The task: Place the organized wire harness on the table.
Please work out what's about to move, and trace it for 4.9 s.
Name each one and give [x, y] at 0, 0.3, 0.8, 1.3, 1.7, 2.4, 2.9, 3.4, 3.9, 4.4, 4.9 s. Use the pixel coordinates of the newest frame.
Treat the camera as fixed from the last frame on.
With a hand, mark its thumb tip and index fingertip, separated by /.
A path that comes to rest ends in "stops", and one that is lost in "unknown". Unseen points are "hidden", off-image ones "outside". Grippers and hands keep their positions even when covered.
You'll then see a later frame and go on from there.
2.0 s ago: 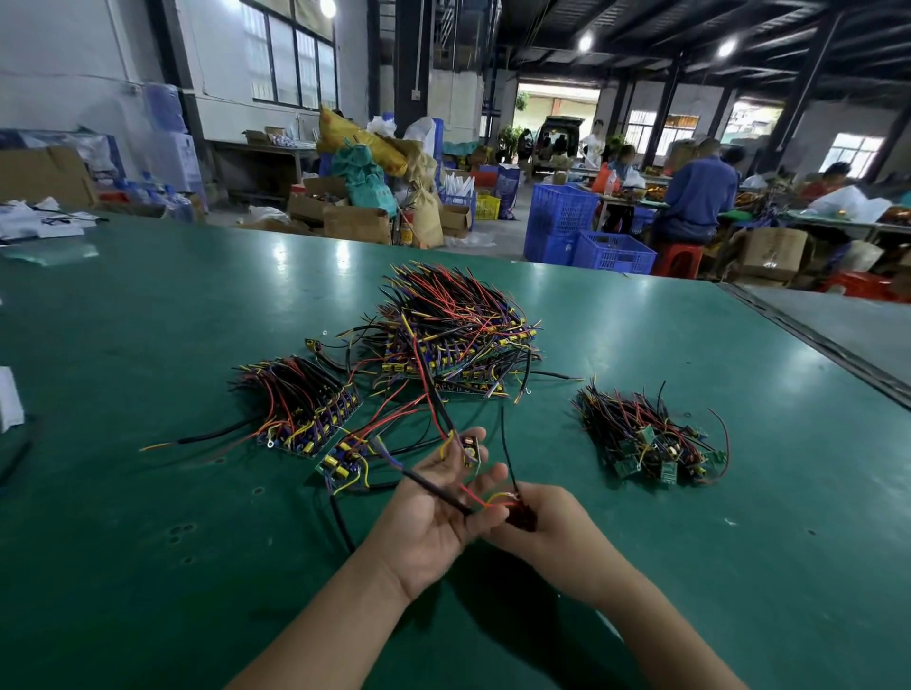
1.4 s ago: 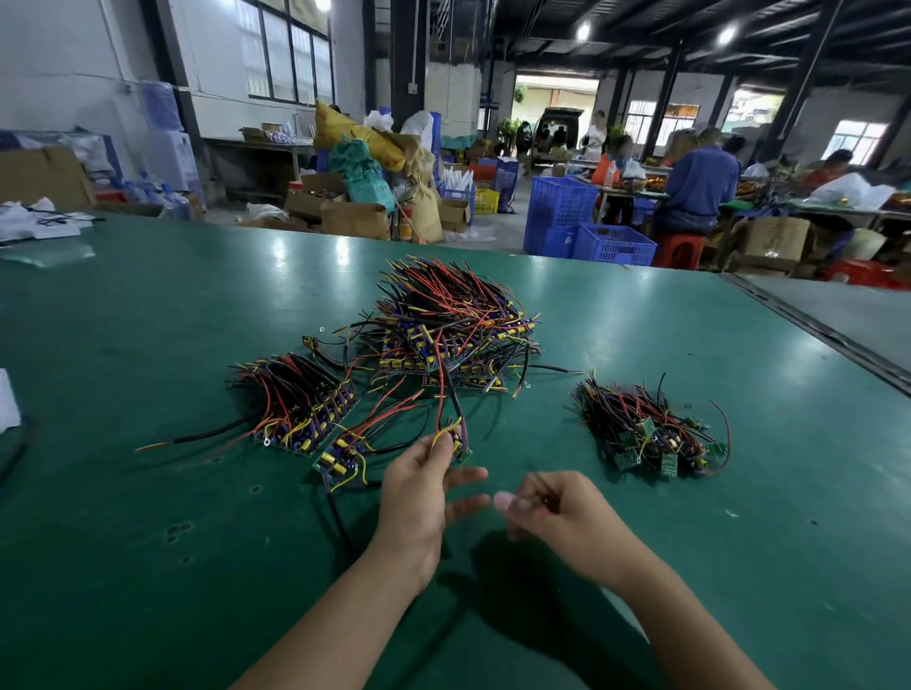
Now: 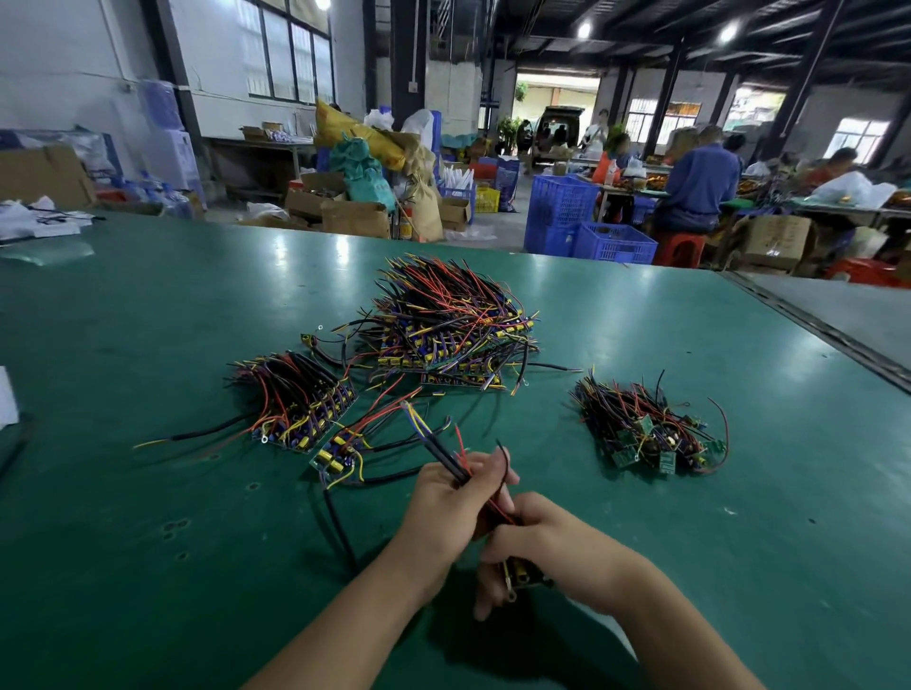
small circuit-board wire harness: [495, 521] [501, 520] [494, 473] [612, 400] [630, 409] hidden hidden hidden hidden hidden hidden
small circuit-board wire harness: [342, 454] [342, 454] [342, 454] [342, 454] [342, 454] [342, 454] [342, 454] [347, 447] [395, 445] [467, 455] [487, 472]
left hand: [512, 455]/[509, 504] [513, 457]/[492, 480] [451, 425]/[469, 423] [482, 506]/[483, 455] [481, 504]/[489, 454] [486, 505]/[500, 470] [481, 495]/[496, 487] [356, 461]/[324, 467] [397, 446]/[388, 455] [455, 470]/[457, 471] [474, 487]/[477, 481]
right hand: [482, 557]/[484, 574] [482, 549]/[461, 559] [493, 507]/[492, 463] [597, 416]/[592, 381] [654, 427]/[637, 411] [519, 466]/[522, 437] [490, 487]/[493, 463] [476, 501]/[498, 452] [475, 536]/[500, 471] [529, 502]/[518, 456] [501, 488]/[489, 488]

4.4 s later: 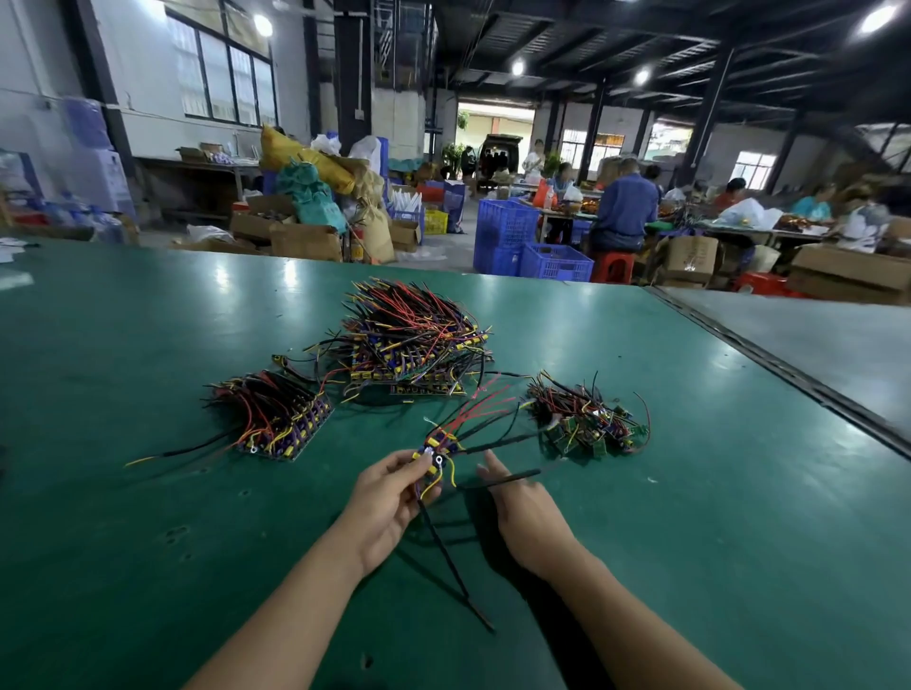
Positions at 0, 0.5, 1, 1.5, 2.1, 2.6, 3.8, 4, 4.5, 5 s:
small circuit-board wire harness: [441, 447] [459, 458] [467, 469] [474, 475] [465, 480] [473, 480] [469, 487] [472, 489] [476, 480] [510, 453]
left hand: [431, 462]/[432, 463] [449, 473]/[450, 469] [457, 479]/[458, 475] [460, 490]/[457, 480] [449, 498]/[451, 489] [460, 482]/[455, 494] [462, 470]/[455, 530] [464, 473]/[458, 525] [457, 476]/[454, 531] [345, 435]/[366, 468]
right hand: [494, 486]/[482, 449] [470, 474]/[460, 474] [468, 471]/[469, 479] [473, 474]/[462, 479] [465, 482]/[459, 485] [464, 488]/[456, 492] [460, 510]/[476, 523] [462, 513]/[470, 514] [462, 461]/[459, 515] [503, 445]/[502, 487]

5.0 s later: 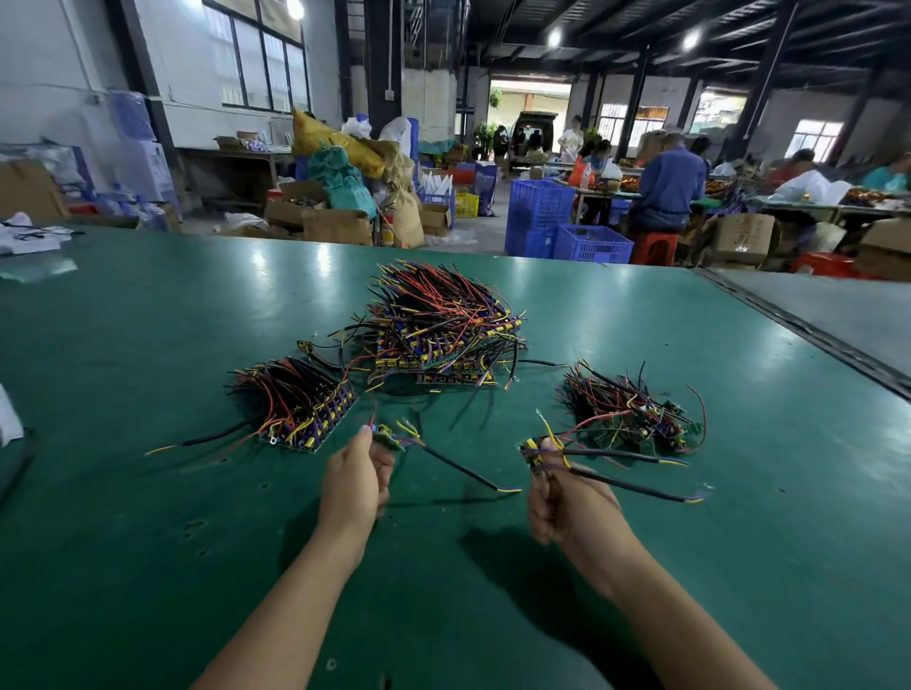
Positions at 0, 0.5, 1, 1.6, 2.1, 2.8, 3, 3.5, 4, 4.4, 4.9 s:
small circuit-board wire harness: [548, 455] [522, 477] [516, 500] [511, 502] [492, 503] [485, 486] [510, 490] [513, 481] [516, 479] [520, 479] [525, 479]
small circuit-board wire harness: [389, 438] [412, 465] [397, 473] stops
left hand: [367, 428]/[390, 464] [420, 439]/[407, 490] [513, 499]/[529, 535] [505, 491]/[515, 545] [497, 477]/[527, 527] [479, 464]/[482, 525] [460, 452]/[469, 497] [492, 461]/[516, 500] [496, 464]/[503, 502] [520, 497]/[501, 516] [534, 526]/[502, 499]
right hand: [540, 444]/[539, 492] [519, 492]/[528, 520] [509, 516]/[527, 536] [508, 520]/[521, 547] [491, 510]/[525, 551] [506, 478]/[496, 517] [516, 500]/[508, 452] [535, 441]/[501, 474] [536, 444]/[514, 485] [497, 469]/[502, 470] [518, 477]/[502, 451]

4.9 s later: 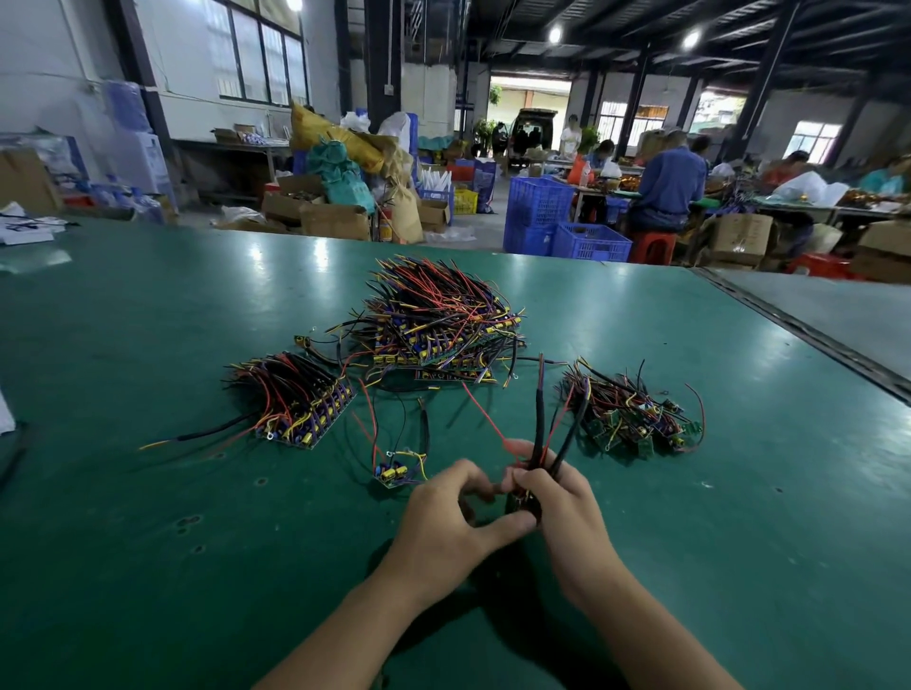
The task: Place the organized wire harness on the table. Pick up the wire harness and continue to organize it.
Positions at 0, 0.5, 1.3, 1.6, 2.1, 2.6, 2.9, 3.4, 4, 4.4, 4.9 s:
small circuit-board wire harness: [531, 478] [487, 490] [454, 474] [582, 395] [564, 408] [562, 435] stops
small circuit-board wire harness: [396, 469] [396, 469] [396, 469] [396, 469] [395, 463] [384, 448] [421, 438] [456, 447] [482, 468] [491, 473] [494, 487]
left hand: [533, 524]/[501, 497] [507, 471]/[506, 482] [417, 413]/[431, 446] [415, 429]/[403, 431] [403, 451]/[365, 441] [401, 437]/[394, 438] [415, 430]/[417, 426] [452, 450]/[456, 435] [476, 471]/[472, 453] [480, 474]/[478, 462] [488, 457]/[470, 503]
right hand: [517, 475]/[502, 448] [486, 520]/[481, 538] [478, 508]/[464, 483] [584, 406]/[581, 394] [572, 417]/[575, 412] [537, 411]/[527, 429] [517, 454]/[504, 461] [473, 488]/[459, 480] [481, 474]/[481, 466] [473, 463]/[485, 495] [486, 457]/[471, 505]

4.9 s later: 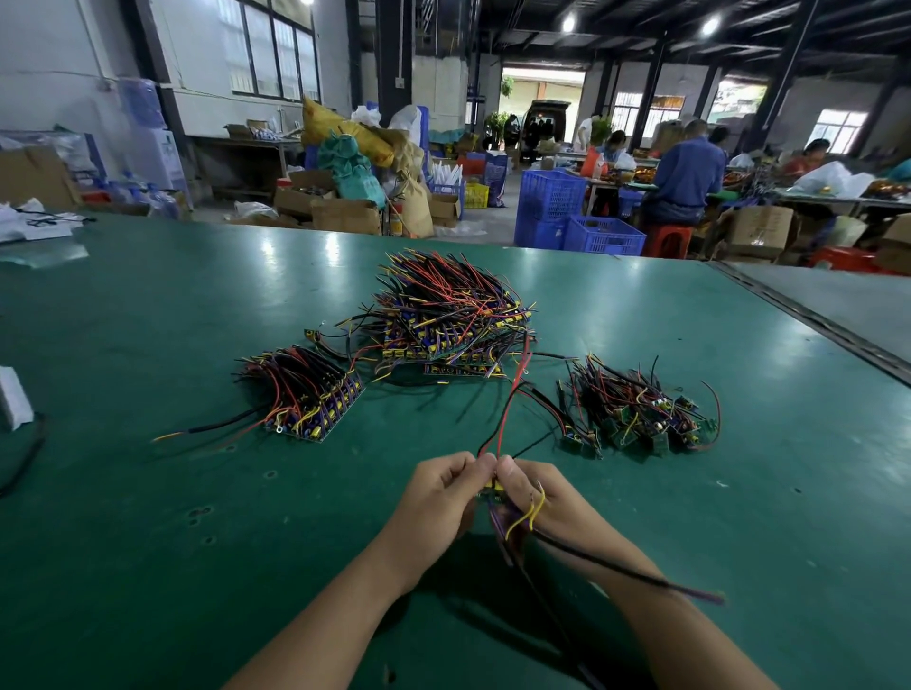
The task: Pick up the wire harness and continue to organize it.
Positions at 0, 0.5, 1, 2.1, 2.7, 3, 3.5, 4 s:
small circuit-board wire harness: [501, 485] [502, 485] [499, 488] [481, 472] [541, 448] [532, 447] [490, 456] [503, 473]
left hand: [496, 454]/[478, 500] [493, 454]/[494, 499] [485, 456]/[530, 484] [455, 445]/[428, 494] [477, 514]/[468, 453] [484, 498]/[479, 488] [436, 433]/[447, 432] [474, 452]/[490, 435]
right hand: [494, 454]/[479, 502] [492, 451]/[486, 513] [491, 460]/[490, 521] [528, 471]/[516, 447] [518, 436]/[523, 436] [520, 442]/[515, 431] [506, 452]/[525, 481] [491, 485]/[499, 474]

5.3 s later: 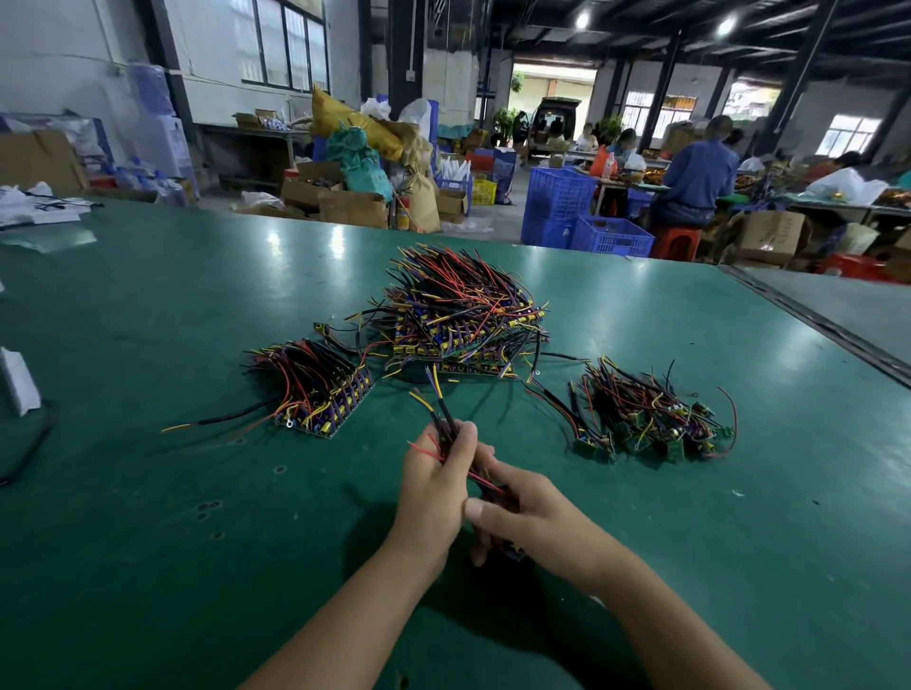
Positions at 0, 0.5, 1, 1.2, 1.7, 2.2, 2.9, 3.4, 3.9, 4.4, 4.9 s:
small circuit-board wire harness: [477, 477] [597, 379] [598, 396] hidden hidden hidden hidden hidden hidden hidden hidden
long circuit-board panel with wire bundle: [313, 386] [313, 386] [313, 386] [313, 386] [313, 386] [312, 372] [430, 436] [440, 428] [453, 418] [468, 368] [447, 394]
left hand: [470, 427]/[474, 438] [463, 421]/[462, 421] [469, 422]/[462, 420] [462, 425]/[457, 424] [438, 445]/[430, 429] [360, 408]/[307, 373] [383, 400]/[372, 378] [390, 413]/[362, 393] [408, 414]/[381, 374] [477, 484]/[471, 481] [427, 437]/[445, 435]
right hand: [463, 502]/[448, 451] [600, 386]/[598, 391] [566, 399]/[605, 394] [543, 405]/[571, 393] [437, 496]/[440, 445] [425, 486]/[460, 436] [451, 481]/[458, 442] [438, 507]/[448, 491] [494, 430]/[483, 435] [542, 410]/[514, 403] [523, 434]/[493, 424]

